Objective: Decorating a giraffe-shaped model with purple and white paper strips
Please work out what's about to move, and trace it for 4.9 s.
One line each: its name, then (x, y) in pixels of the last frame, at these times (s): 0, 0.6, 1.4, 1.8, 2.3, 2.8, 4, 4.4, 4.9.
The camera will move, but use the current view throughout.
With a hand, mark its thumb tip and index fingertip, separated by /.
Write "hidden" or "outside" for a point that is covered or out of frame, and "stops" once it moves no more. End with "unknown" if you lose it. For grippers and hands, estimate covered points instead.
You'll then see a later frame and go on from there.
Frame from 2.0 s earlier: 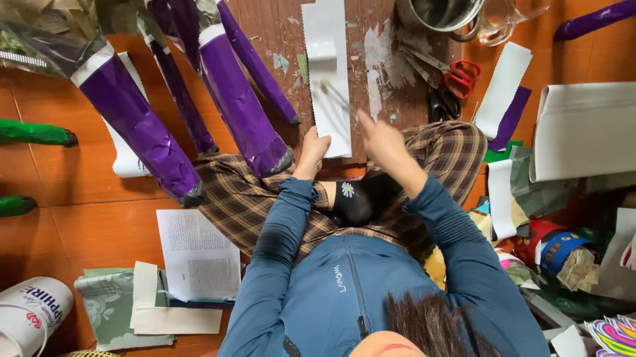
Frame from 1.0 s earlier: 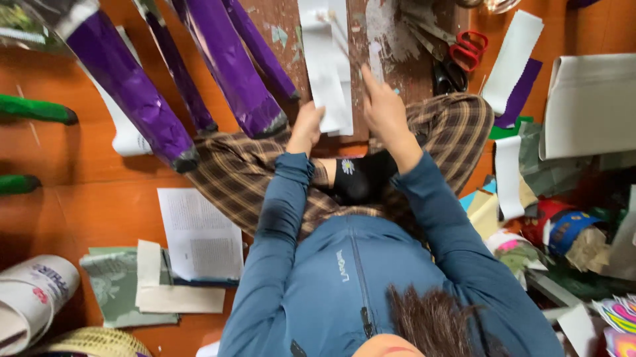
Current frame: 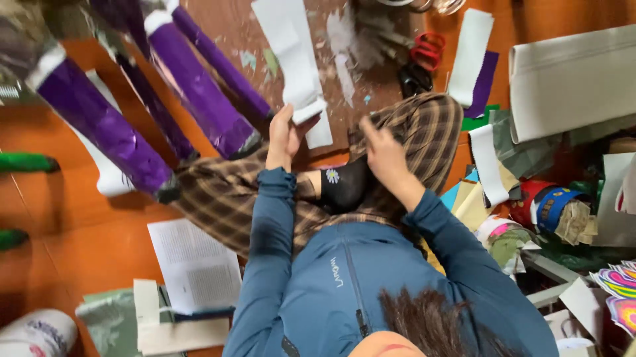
woven bamboo giraffe model with purple legs: (114, 64) (114, 64) (114, 64) (112, 89) (183, 113) (212, 102) (209, 122) (206, 113) (191, 103)
thin glue brush: (353, 114) outside stops
purple and white paper strip: (291, 55) (297, 69) (317, 74) (344, 65) (279, 66) (314, 69) (225, 93) (218, 102) (216, 86)
left hand: (290, 101)/(295, 97) (307, 109)/(301, 89) (312, 116)/(302, 100) (208, 117)/(194, 88) (235, 175)/(247, 145) (237, 124)/(200, 103) (247, 159)/(217, 127) (194, 138)/(213, 108) (219, 124)/(244, 147)
right hand: (367, 142)/(359, 118) (349, 82)/(341, 62) (320, 107)/(327, 103) (359, 81)/(360, 75) (285, 86)/(288, 88) (350, 77)/(345, 66) (246, 130)/(236, 131) (252, 152)/(232, 123) (233, 73)/(221, 79)

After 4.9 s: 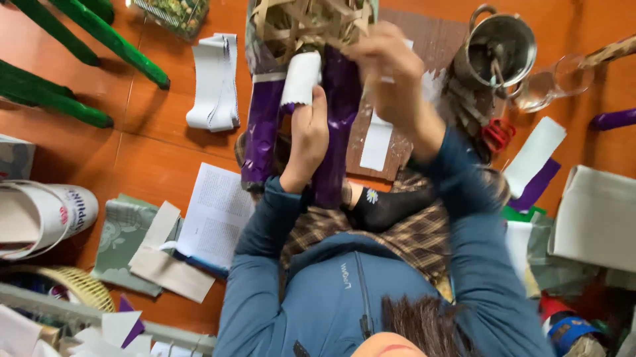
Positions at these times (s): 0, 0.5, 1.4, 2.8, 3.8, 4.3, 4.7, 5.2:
woven bamboo giraffe model with purple legs: (306, 69) (288, 70) (289, 65) (294, 77) (291, 44) stops
thin glue brush: (496, 69) (496, 69) (496, 69) (496, 69) (496, 69) (529, 60) (522, 62) (511, 65)
purple and white paper strip: (320, 74) (350, 71) (331, 68) (335, 85) (330, 57) stops
purple and white paper strip: (378, 137) (378, 137) (378, 137) (378, 137) (378, 137) (405, 102) (413, 96) (412, 93)
left hand: (320, 92)/(325, 122) (339, 109)/(355, 63) (355, 96)/(340, 52) (340, 160)/(314, 119) (370, 162)/(372, 150) (380, 162)/(372, 136) (387, 156)/(382, 142) (380, 152)/(383, 147)
right hand: (359, 56)/(352, 53) (351, 105)/(347, 90) (358, 54)/(331, 59) (361, 56)/(361, 57) (392, 172)/(394, 167) (491, 103)/(516, 82) (513, 88)/(516, 89) (515, 95)/(509, 98)

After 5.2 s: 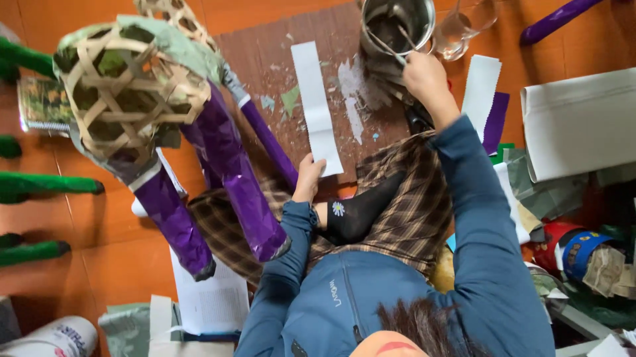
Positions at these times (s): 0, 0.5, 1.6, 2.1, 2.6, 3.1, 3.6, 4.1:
thin glue brush: (389, 48) (304, 88) (333, 156) (295, 122) (314, 135) (329, 97) stops
purple and white paper strip: (316, 107) (301, 121) (300, 133) (307, 153) (298, 160) (299, 164) (285, 179) (216, 293)
left hand: (322, 162)/(323, 156) (321, 172)/(315, 162) (313, 170)/(317, 167) (321, 188)/(324, 186) (318, 181)/(321, 177) (327, 182)/(326, 173) (341, 175)/(333, 157) (310, 226)/(308, 194)
right hand: (411, 65)/(408, 68) (338, 100)/(325, 93) (375, 183)/(365, 164) (325, 136)/(317, 127) (335, 118)/(333, 110) (381, 88)/(378, 86) (346, 179)/(345, 173) (373, 200)/(369, 191)

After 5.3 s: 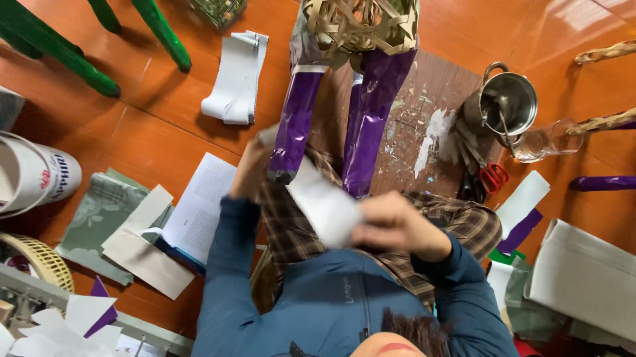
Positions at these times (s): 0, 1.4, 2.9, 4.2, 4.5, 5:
woven bamboo giraffe model with purple legs: (348, 60) (348, 60) (354, 68) (364, 79) stops
purple and white paper strip: (318, 198) (387, 80) (386, 77) (333, 62) (329, 59) (339, 70)
left hand: (290, 148)/(289, 137) (298, 68)/(292, 77) (350, 67)/(345, 58) (306, 38)/(310, 34) (292, 33)/(298, 30) (325, 39)/(325, 41)
right hand: (348, 238)/(350, 238) (435, 68)/(425, 63) (402, 69)/(399, 79) (358, 84)/(376, 31) (360, 85)/(378, 33) (363, 90)/(372, 42)

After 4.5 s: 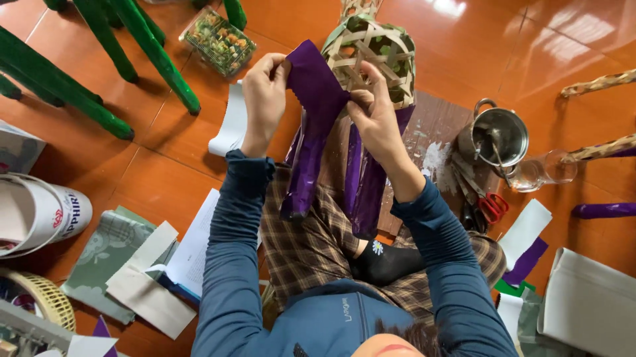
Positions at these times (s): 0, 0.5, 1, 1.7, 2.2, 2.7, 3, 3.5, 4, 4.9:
woven bamboo giraffe model with purple legs: (353, 104) (356, 105) (356, 105) (359, 99) (346, 102) (328, 99) (318, 97) (309, 100) stops
purple and white paper strip: (318, 84) (327, 93) (329, 93) (332, 94) (328, 77) (328, 77) (328, 77) hidden hidden hidden
folded bundle of purple and white strips: (509, 317) (509, 317) (509, 317) (509, 317) (509, 317) (509, 317) (509, 317) (509, 317) (509, 317) (510, 330)
left hand: (288, 64)/(292, 63) (316, 70)/(317, 71) (317, 80)/(325, 65) (292, 114)/(292, 98) (311, 187)/(285, 147) (305, 169)/(288, 126) (260, 133)/(269, 111) (361, 195)/(367, 196) (360, 201)/(362, 200) (362, 203)/(363, 202)
right hand: (349, 108)/(362, 64) (351, 113)/(358, 71) (352, 112)/(359, 71) (349, 98)/(366, 61) (384, 169)/(395, 133) (334, 195)/(365, 141) (352, 188)/(368, 147) (370, 217)/(377, 204) (394, 209)/(395, 202) (502, 346)/(523, 340)

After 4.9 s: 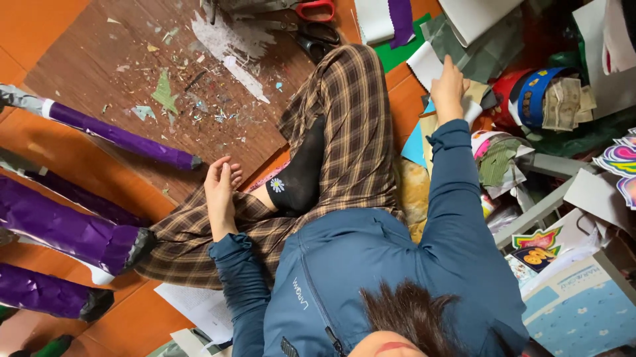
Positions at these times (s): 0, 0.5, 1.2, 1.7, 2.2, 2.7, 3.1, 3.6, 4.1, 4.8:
folded bundle of purple and white strips: (429, 67) (422, 55) (218, 212) (202, 212) (195, 213) (218, 191) (212, 194) (205, 207) (205, 206) (206, 183)
left hand: (226, 164)/(228, 158) (227, 161)/(228, 153) (176, 184)/(192, 164) (152, 204)/(153, 175) (131, 193)/(113, 170) (121, 194)/(109, 177) (121, 195)/(109, 175) (169, 185)/(168, 146) (173, 217)/(175, 148) (152, 171)/(141, 142)
right hand: (438, 80)/(446, 55) (421, 58)/(426, 51) (242, 194)/(224, 162) (258, 143)/(249, 143) (270, 132)/(268, 127) (363, 107)/(346, 101) (360, 89)/(358, 98) (230, 171)/(223, 168) (199, 168)/(195, 155) (218, 168)/(225, 173)

